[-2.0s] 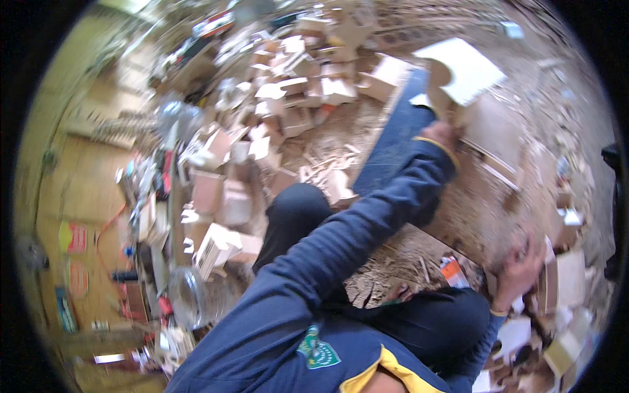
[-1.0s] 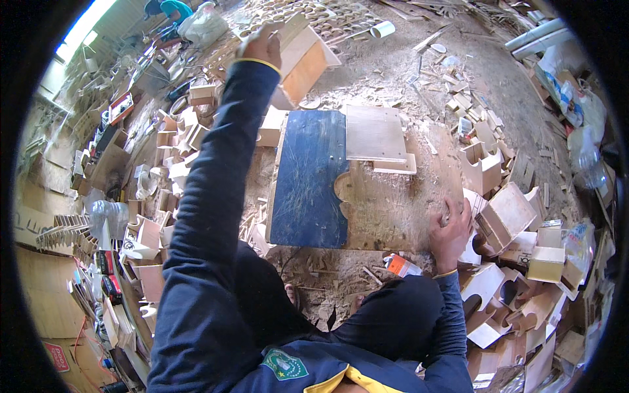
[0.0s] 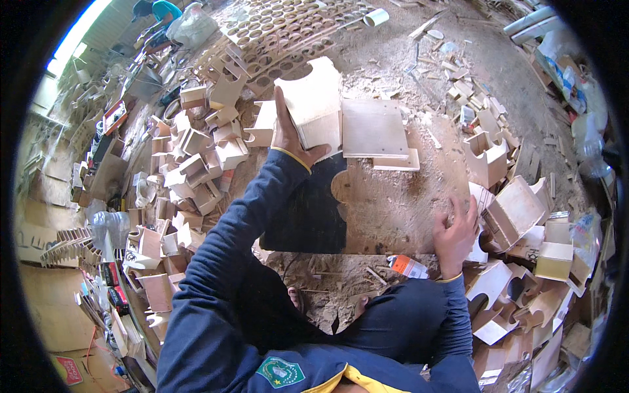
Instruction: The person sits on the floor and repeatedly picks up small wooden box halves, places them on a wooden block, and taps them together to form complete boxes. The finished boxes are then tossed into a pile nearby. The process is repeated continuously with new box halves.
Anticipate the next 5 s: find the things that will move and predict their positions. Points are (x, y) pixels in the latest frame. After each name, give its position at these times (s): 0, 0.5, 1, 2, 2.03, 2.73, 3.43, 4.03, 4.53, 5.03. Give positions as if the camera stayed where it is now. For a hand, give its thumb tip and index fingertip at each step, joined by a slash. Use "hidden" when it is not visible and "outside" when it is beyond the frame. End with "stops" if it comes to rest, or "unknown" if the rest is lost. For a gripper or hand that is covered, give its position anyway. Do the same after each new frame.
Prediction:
plywood box with arched cutouts: (313, 103) (316, 88) (319, 61) (138, 299) (138, 299) (138, 299) (138, 299) hidden hidden hidden
small pinkish plywood box: hidden hidden hidden (271, 232) (276, 230) (211, 204) (225, 198) stops
open plywood box with reddish interior: hidden hidden hidden hidden hidden hidden hidden (153, 126) (159, 129) (164, 93)
left hand: (327, 150)/(277, 93) (329, 123)/(283, 79) (358, 107)/(329, 70) (266, 240)/(266, 223) (274, 243)/(276, 227) (221, 211)/(192, 202) (206, 138)/(195, 136) (176, 128)/(164, 127) (174, 127)/(170, 125) (150, 101)/(148, 93)
right hand: (445, 216)/(455, 195) (452, 219)/(458, 197) (461, 201)/(466, 187) (470, 207)/(473, 188) (470, 208)/(472, 188) (456, 213)/(461, 190) (468, 217)/(474, 197) (448, 173)/(456, 178) (446, 193)/(459, 200) (482, 241)/(496, 241)

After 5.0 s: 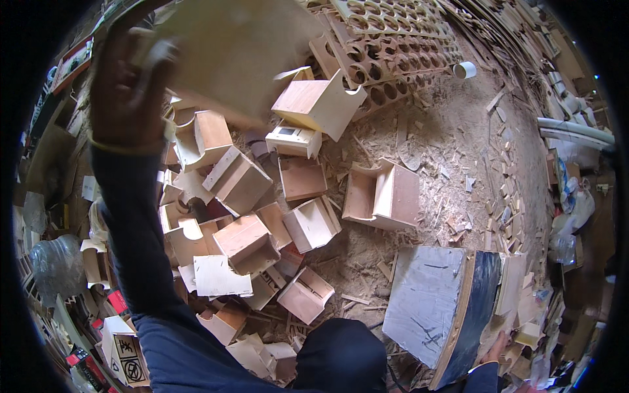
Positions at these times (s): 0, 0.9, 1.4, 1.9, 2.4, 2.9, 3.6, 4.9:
open plywood box with reddish interior: (236, 54) (344, 287) stops
pale plywood house-shaped box: (224, 65) (225, 68) (418, 74) (504, 290) (513, 276) (508, 215) (477, 288) (517, 272)
left hand: (175, 60)/(178, 29) (227, 79)/(226, 72) (356, 85)/(340, 58) (475, 327)/(470, 317) (486, 302)/(483, 293) (484, 241)/(473, 229) (479, 254)/(497, 224) (478, 283)/(511, 250)
right hand: (503, 331)/(505, 326) (497, 323)/(500, 320) (497, 333)/(495, 327) (528, 314)/(533, 307) (510, 285)/(505, 285) (510, 291)/(505, 290) (512, 291)/(508, 290) (509, 297)/(505, 296)

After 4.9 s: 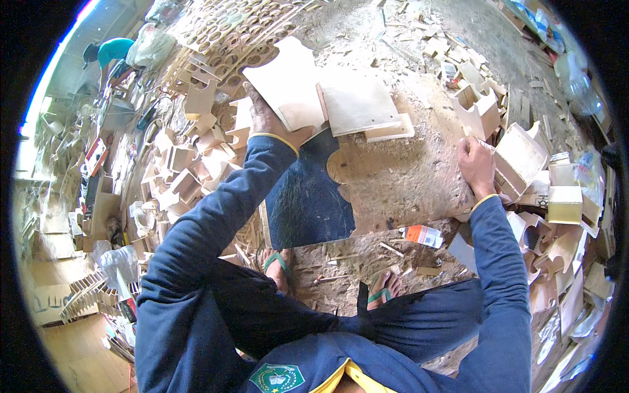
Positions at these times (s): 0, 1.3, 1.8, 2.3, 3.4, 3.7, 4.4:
pale plywood house-shaped box: (288, 85) (292, 68) (328, 47) (213, 65) (154, 317) stops
left hand: (307, 127)/(244, 83) (318, 107)/(286, 80) (346, 86)/(302, 59) (225, 105)/(210, 96) (298, 177)/(261, 140) (277, 137)/(246, 107) (247, 130)/(237, 119)
right hand: (463, 140)/(466, 146) (467, 148)/(471, 152) (472, 140)/(477, 133) (476, 136)/(480, 137) (467, 146)/(464, 133) (449, 116)/(447, 109) (447, 112)/(446, 116)

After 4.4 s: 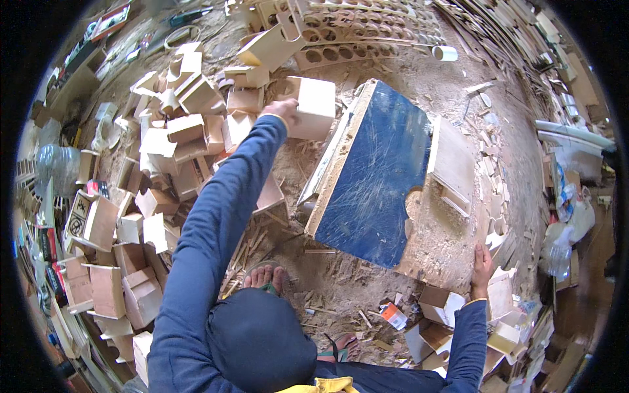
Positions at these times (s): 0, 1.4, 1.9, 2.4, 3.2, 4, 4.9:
plywood box with scalloped edges: (308, 106) (420, 93) (421, 63) (393, 80) (429, 97) (431, 86) (428, 81)
left hand: (296, 121)/(293, 101) (410, 135)/(396, 128) (414, 97)/(403, 86) (431, 57)/(438, 53) (423, 120)/(435, 76) (434, 117)/(431, 62) (429, 106)/(430, 58)
right hand: (479, 245)/(473, 243) (464, 235)/(466, 235) (462, 234)/(466, 235) (462, 231)/(465, 235) (465, 235)/(467, 238) (465, 240)/(470, 236) (465, 242)/(473, 237)

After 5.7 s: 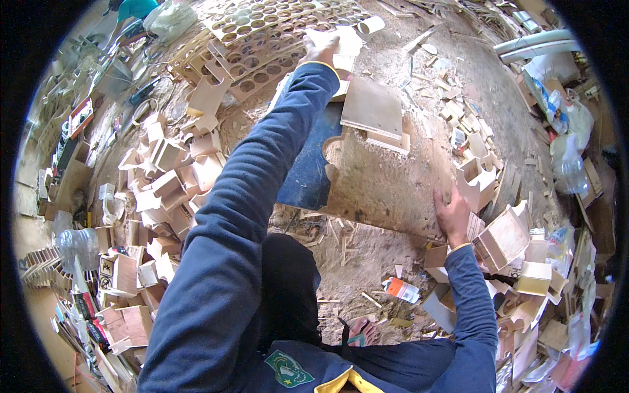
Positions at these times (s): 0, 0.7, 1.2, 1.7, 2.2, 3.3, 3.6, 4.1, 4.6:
plywood box with scalloped edges: (336, 54) (343, 47) (345, 46) (204, 57) (87, 298) (87, 291) stops
plywood box with yellow panel: (208, 96) (208, 96) (208, 96) (208, 96) (208, 96) (208, 96) (212, 98) (202, 87) (174, 65)
left hand: (351, 77)/(334, 39) (361, 79)/(348, 40) (363, 59)/(355, 37) (212, 60)/(191, 58) (83, 300)/(88, 327) (190, 125)/(180, 118) (241, 89)/(226, 75) (216, 103)/(204, 82) (170, 68)/(153, 65)
right hand: (436, 189)/(448, 183) (442, 184)/(452, 177) (451, 181)/(457, 184) (452, 181)/(460, 181) (457, 180)/(466, 176) (460, 189)/(466, 183) (459, 195)/(465, 189) (468, 207)/(474, 201) (451, 198)/(461, 194)

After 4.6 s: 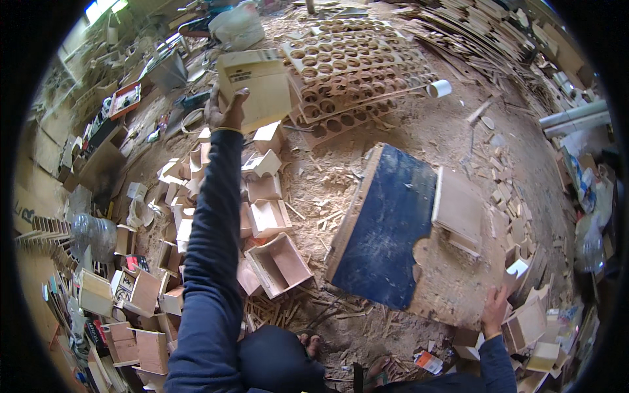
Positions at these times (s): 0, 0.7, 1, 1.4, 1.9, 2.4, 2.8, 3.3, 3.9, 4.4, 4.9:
plywood box with yellow panel: (255, 88) (418, 176) (427, 172) (439, 155) (439, 134) (422, 90) (353, 189) (395, 187) (421, 160) (426, 144) (432, 130)
left hand: (253, 91)/(229, 79) (402, 212)/(393, 131) (415, 211)/(410, 138) (427, 195)/(423, 135) (429, 165)/(425, 116) (433, 90)/(411, 55) (382, 133)/(381, 105) (363, 231)/(363, 204) (417, 209)/(403, 205) (425, 189)/(408, 186) (431, 163)/(430, 166)
right hand: (493, 287)/(501, 283) (481, 282)/(492, 277) (481, 282)/(495, 275) (481, 287)/(498, 279) (483, 289)/(499, 279) (481, 285)/(498, 278) (479, 283)/(496, 277) (479, 284)/(496, 277) (481, 290)/(498, 281) (482, 290)/(499, 281) (489, 279)/(502, 266)

